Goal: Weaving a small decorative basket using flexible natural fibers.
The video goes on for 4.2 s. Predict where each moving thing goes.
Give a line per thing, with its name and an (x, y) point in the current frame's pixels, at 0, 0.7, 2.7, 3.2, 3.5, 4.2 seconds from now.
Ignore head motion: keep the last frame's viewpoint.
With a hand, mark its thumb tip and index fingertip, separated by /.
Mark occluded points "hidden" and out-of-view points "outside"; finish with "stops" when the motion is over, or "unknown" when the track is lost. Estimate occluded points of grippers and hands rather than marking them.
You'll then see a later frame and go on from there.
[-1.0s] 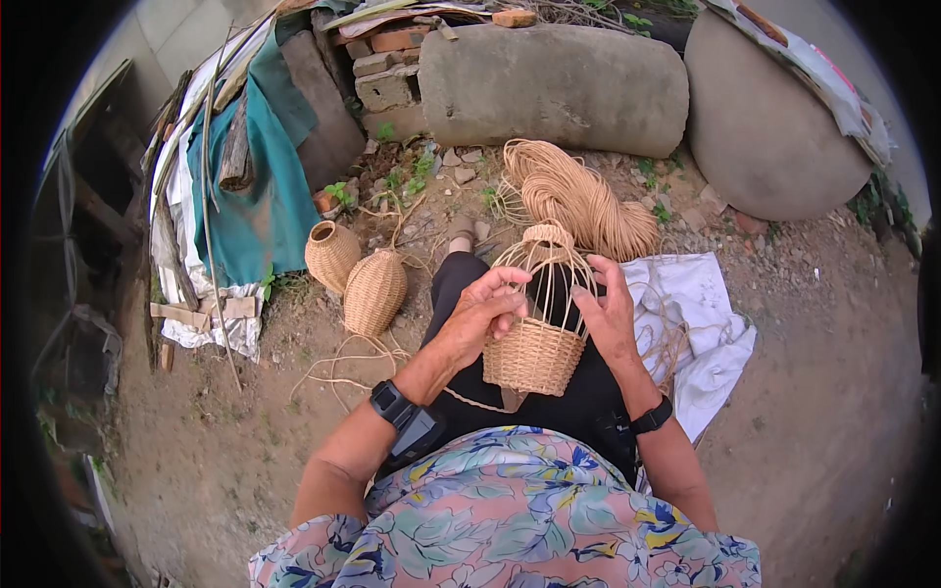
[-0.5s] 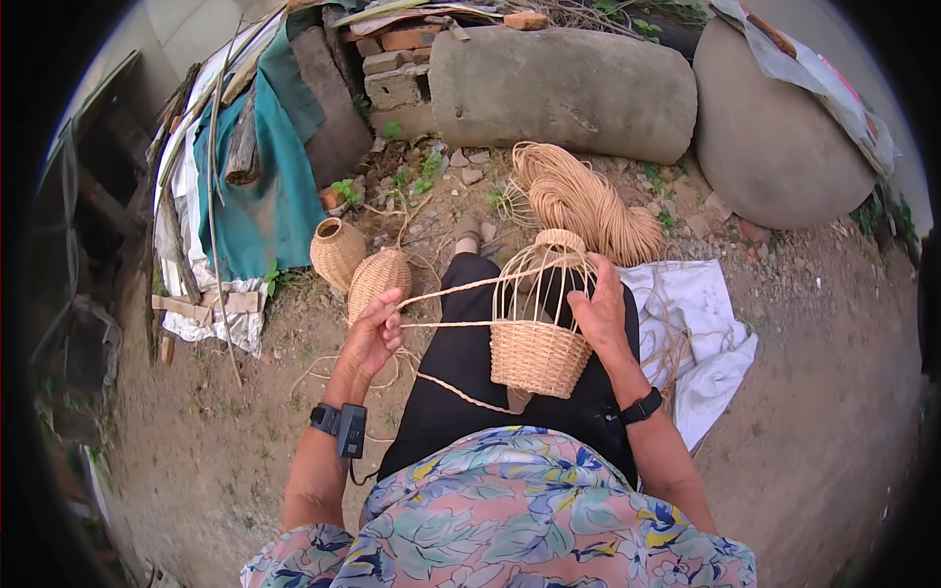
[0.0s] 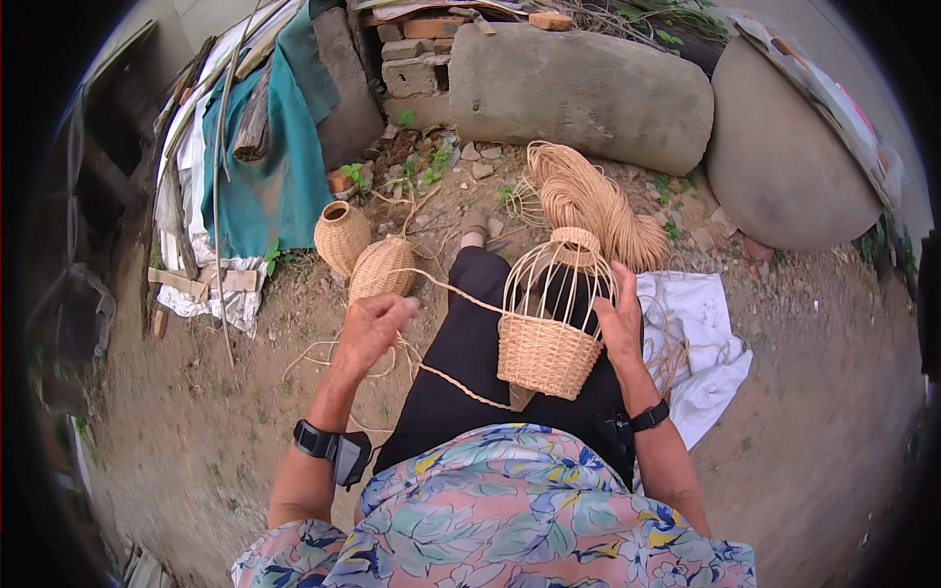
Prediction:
partly woven basket with open ribs: (554, 318) (555, 319) (598, 294) (560, 319) (556, 320) (544, 324)
long tan weaving cord: (419, 273) (468, 253) (469, 267) (450, 271) (455, 292) (465, 316)
left hand: (412, 303)/(415, 312) (537, 292)/(537, 284) (517, 276)/(533, 266) (530, 277)/(528, 277) (524, 295)/(527, 293) (533, 317)/(546, 296)
right hand: (596, 300)/(613, 266) (595, 302)/(607, 274) (655, 285)/(670, 247) (607, 301)/(616, 267) (602, 302)/(609, 271) (570, 290)/(582, 257)

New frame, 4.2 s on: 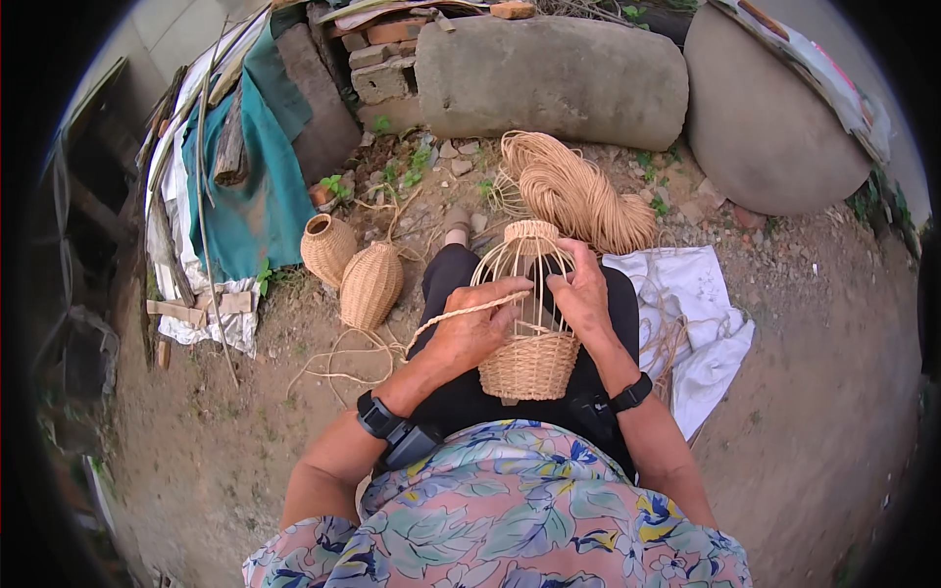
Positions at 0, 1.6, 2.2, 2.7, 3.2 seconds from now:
long tan weaving cord: (445, 316) (443, 296) (419, 314) (402, 359) (421, 314)
left hand: (515, 311)/(526, 289) (514, 281)/(519, 273) (402, 310)/(402, 296) (287, 321)/(277, 328) (483, 343)/(479, 340)
right hand: (553, 280)/(562, 245) (586, 266)/(590, 254) (568, 277)/(574, 250) (582, 285)/(578, 253) (583, 288)/(580, 259)

